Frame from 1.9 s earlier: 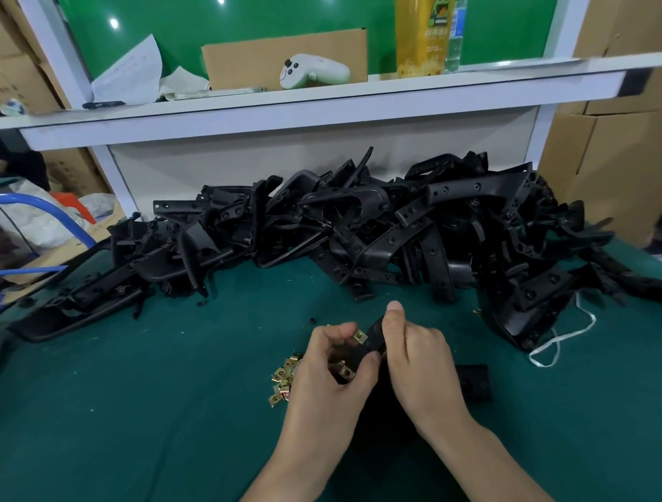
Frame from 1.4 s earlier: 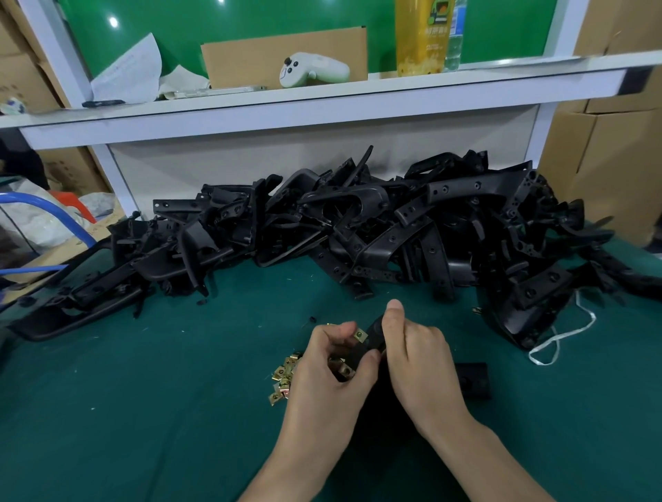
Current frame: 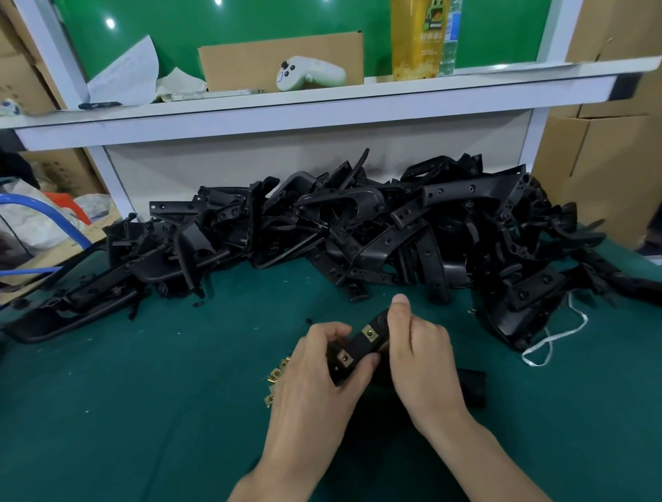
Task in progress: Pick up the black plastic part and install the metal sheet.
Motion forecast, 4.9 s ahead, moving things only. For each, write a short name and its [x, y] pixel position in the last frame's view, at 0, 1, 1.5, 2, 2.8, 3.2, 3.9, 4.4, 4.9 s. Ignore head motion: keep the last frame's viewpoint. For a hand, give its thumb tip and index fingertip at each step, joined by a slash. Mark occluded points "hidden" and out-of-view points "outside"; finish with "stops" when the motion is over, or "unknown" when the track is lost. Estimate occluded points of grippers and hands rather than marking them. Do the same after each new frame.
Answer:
black plastic bracket: [383, 364] [381, 359] [378, 351] [378, 351] [377, 354] [366, 350] [336, 273] [326, 289] [340, 281]
small brass metal clip: [344, 358] [342, 344] [335, 338] [334, 337] [336, 337] [330, 331] [321, 327] [313, 342] [326, 333]
left hand: [379, 365]/[355, 337] [370, 359]/[344, 343] [361, 350]/[339, 328] [364, 350]/[340, 329] [363, 350]/[338, 334] [354, 334]/[337, 335] [329, 334]/[318, 309] [319, 349]/[318, 334] [328, 344]/[330, 310]
right hand: [395, 298]/[399, 359] [400, 295]/[387, 350] [410, 296]/[372, 344] [412, 296]/[385, 352] [411, 292]/[368, 318] [372, 304]/[360, 308] [365, 326]/[373, 322] [344, 350]/[355, 333] [354, 337]/[349, 312]

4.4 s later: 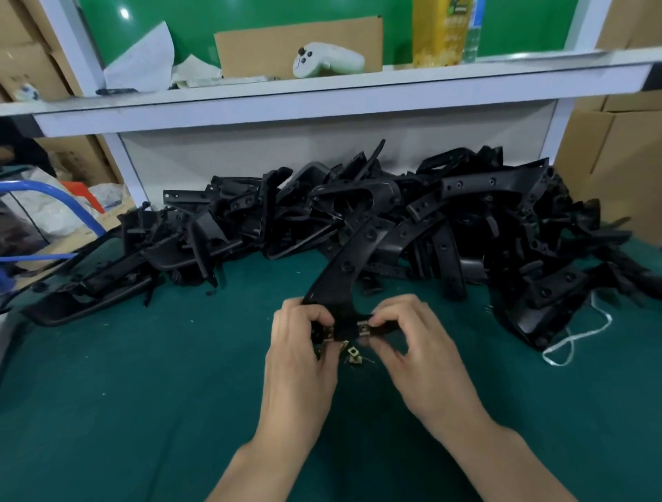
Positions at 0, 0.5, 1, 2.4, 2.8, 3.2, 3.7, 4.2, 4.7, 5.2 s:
black plastic bracket: [342, 279] [357, 272] [362, 274] [374, 359] [371, 364] [370, 363] [371, 365] [371, 367] stops
small brass metal clip: [329, 332] [342, 324] [341, 325] [333, 304] [334, 313] [334, 311] stops
left hand: [333, 340]/[335, 324] [343, 335]/[347, 300] [334, 336]/[342, 300] [340, 323]/[330, 293] [339, 325]/[340, 306] [336, 325]/[341, 303] [337, 326]/[338, 304] [339, 326]/[338, 304] stops
right hand: [359, 341]/[371, 324] [370, 328]/[364, 303] [368, 330]/[369, 305] [358, 324]/[365, 288] [361, 321]/[364, 298] [364, 322]/[363, 298] [357, 326]/[364, 299] [356, 329]/[363, 298] [355, 323]/[366, 305] [356, 321]/[370, 309]

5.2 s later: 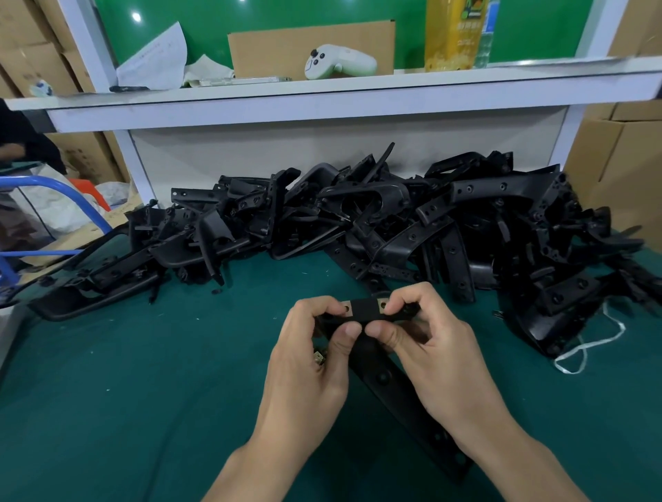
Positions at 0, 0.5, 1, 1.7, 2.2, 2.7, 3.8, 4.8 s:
black plastic bracket: [383, 375] [386, 364] [385, 348] [380, 319] [372, 260] [379, 254] [378, 250] [391, 367]
left hand: [352, 326]/[345, 307] [353, 329]/[349, 301] [357, 321]/[356, 299] [361, 323]/[356, 297] [350, 327]/[347, 321] [354, 322]/[347, 309] [347, 323]/[341, 299] [357, 326]/[340, 297]
right hand: [368, 324]/[381, 312] [373, 329]/[385, 295] [379, 321]/[384, 297] [382, 309]/[390, 290] [381, 327]/[383, 321] [373, 328]/[384, 322] [372, 328]/[385, 296] [367, 324]/[379, 299]

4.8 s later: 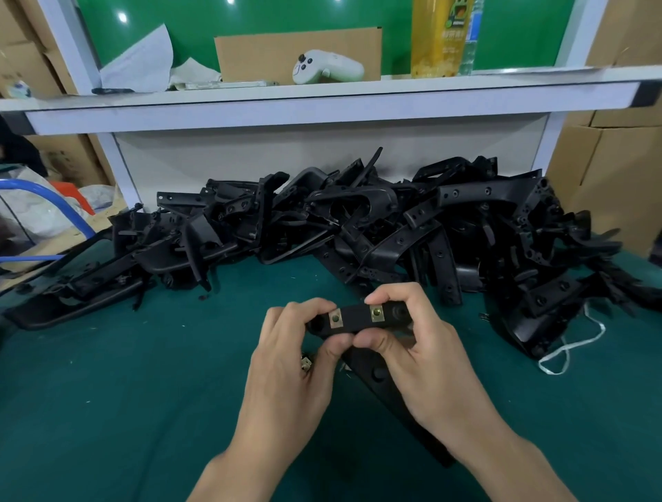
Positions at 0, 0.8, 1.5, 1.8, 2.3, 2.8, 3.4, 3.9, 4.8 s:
black plastic bracket: [379, 373] [374, 375] [363, 362] [369, 361] [359, 364] [364, 368] [362, 383] [365, 361] [350, 253]
small brass metal clip: [335, 319] [333, 324] [341, 320] [344, 318] [335, 322] [335, 319] [329, 308] [324, 293] [329, 319]
left hand: [344, 332]/[327, 302] [345, 332]/[338, 320] [335, 318]/[346, 329] [353, 326]/[352, 313] [342, 331]/[348, 312] [337, 329]/[341, 310] [324, 311]/[331, 293] [326, 301]/[320, 282] [322, 330]/[326, 326]
right hand: [354, 330]/[366, 304] [353, 341]/[362, 309] [371, 319]/[358, 306] [379, 319]/[367, 306] [362, 318]/[360, 304] [371, 330]/[365, 309] [356, 323]/[357, 306] [368, 296]/[375, 271] [378, 325]/[382, 328]

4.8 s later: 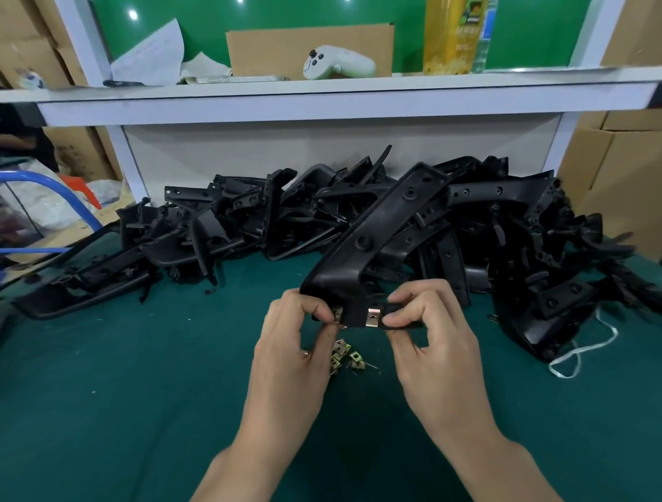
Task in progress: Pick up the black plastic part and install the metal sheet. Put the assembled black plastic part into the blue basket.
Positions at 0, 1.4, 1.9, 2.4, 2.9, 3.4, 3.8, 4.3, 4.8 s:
black plastic bracket: [360, 248] outside hidden hidden hidden hidden hidden hidden hidden
black plastic bracket: [407, 241] [407, 241] [407, 241] [407, 241] [407, 241] [407, 241] [390, 256] [391, 276] [444, 310]
left hand: [329, 326]/[334, 322] outside [578, 414]/[527, 350] [361, 364]/[342, 310] [361, 345]/[354, 330] [357, 341]/[357, 337] [352, 333]/[350, 338] [325, 303]/[341, 317] [318, 309]/[332, 303]
right hand: [386, 322]/[391, 325] outside outside [350, 313]/[350, 289] [391, 294]/[383, 277] [380, 269]/[417, 247] [375, 275]/[384, 281] [369, 300]/[381, 309] [398, 326]/[398, 314]

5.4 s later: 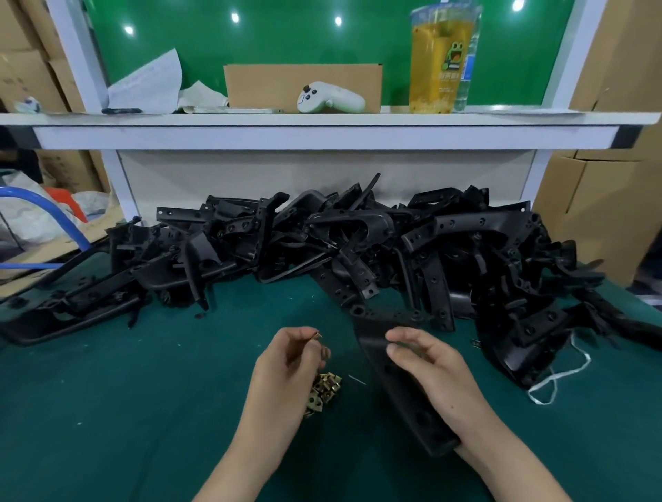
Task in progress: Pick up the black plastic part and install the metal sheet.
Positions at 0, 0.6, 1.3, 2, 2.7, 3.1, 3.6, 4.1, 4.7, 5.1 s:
black plastic bracket: [398, 375] [405, 380] [403, 363] [402, 360] [403, 358] [394, 364] [388, 369] stops
small brass metal clip: [317, 336] [313, 333] [309, 329] [296, 322] [305, 320] [315, 331] [308, 330] [302, 330] [308, 327] [287, 349]
left hand: [313, 341]/[319, 336] [313, 336]/[328, 323] [305, 332]/[322, 318] [299, 331]/[299, 307] [301, 326]/[312, 306] [310, 330]/[323, 331] [307, 336]/[322, 324] [304, 332]/[314, 324] [306, 330]/[317, 320] [296, 346]/[292, 339]
right hand: [386, 346]/[382, 336] [386, 348]/[393, 339] [391, 354]/[388, 348] [393, 351]/[390, 344] [394, 352]/[391, 348] [382, 358]/[388, 367] [390, 346]/[376, 355] [397, 346]/[388, 369] [378, 359]/[391, 382] [373, 366]/[394, 383]

